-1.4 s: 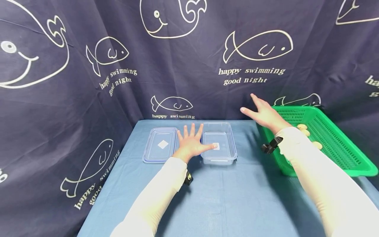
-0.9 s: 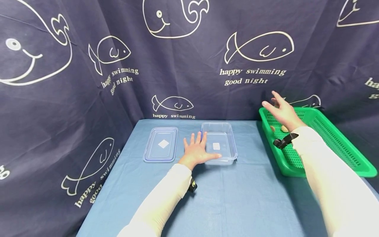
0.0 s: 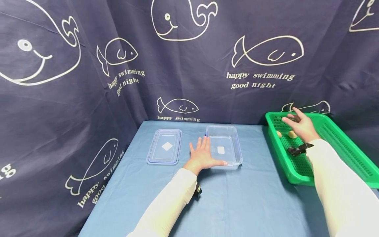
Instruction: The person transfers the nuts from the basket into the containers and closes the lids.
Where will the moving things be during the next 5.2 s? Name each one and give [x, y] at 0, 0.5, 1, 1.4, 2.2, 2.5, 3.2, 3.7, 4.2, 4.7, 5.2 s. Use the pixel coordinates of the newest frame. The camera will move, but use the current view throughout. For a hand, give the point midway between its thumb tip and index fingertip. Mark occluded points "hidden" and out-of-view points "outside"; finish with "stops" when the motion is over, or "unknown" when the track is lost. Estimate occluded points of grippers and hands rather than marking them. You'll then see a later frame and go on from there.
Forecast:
pale walnut: [279, 134] [279, 134] [279, 134] [279, 134] [279, 133] [279, 131] [283, 125] [281, 119] [275, 116] [263, 114] [255, 115]
right hand: [292, 112] [290, 121] [286, 127] [285, 129] [285, 131] [286, 127] [292, 119] [289, 114] [283, 110] [271, 109] [263, 110]

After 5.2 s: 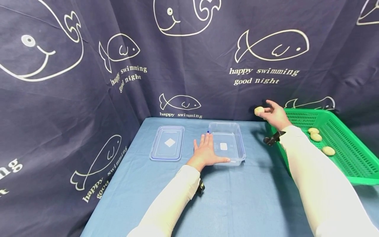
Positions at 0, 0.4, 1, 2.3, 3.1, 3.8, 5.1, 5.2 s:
pale walnut: [259, 111] [252, 112] [240, 115] [220, 122] [218, 125] [220, 153] stops
right hand: [266, 106] [259, 107] [246, 111] [224, 121] [222, 123] [226, 116] [284, 104] [287, 104]

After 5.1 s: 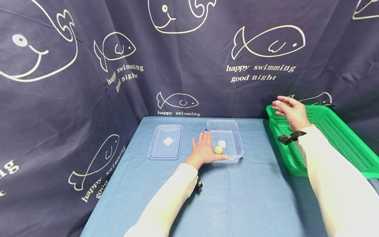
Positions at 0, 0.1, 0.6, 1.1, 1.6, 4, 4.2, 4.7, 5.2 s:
pale walnut: hidden hidden hidden hidden hidden [296, 156] [295, 154] [297, 150] [297, 142]
right hand: [281, 100] [284, 101] [307, 107] [327, 122] [315, 133] [298, 152] [298, 152] [301, 148] [303, 138]

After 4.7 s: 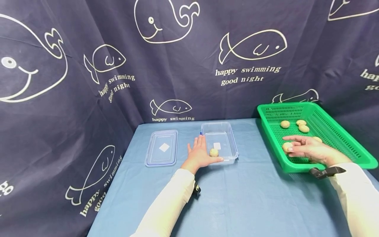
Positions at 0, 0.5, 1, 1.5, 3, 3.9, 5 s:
pale walnut: [288, 147] [287, 139] [267, 134] [249, 132] [224, 142] [222, 150] [222, 150]
right hand: [292, 145] [292, 135] [272, 129] [253, 127] [228, 139] [228, 136] [279, 122]

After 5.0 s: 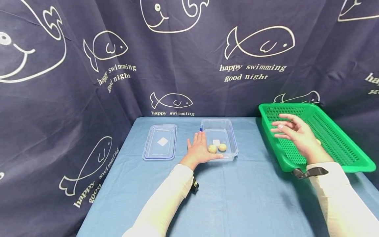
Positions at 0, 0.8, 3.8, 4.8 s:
right hand: [283, 121] [318, 131] unknown

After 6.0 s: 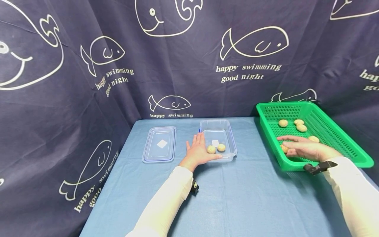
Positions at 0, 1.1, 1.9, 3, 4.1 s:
brownish walnut: [285, 149] [281, 133] [261, 126] [237, 131] [232, 137]
right hand: [285, 142] [285, 132] [264, 125] [239, 129] [235, 135]

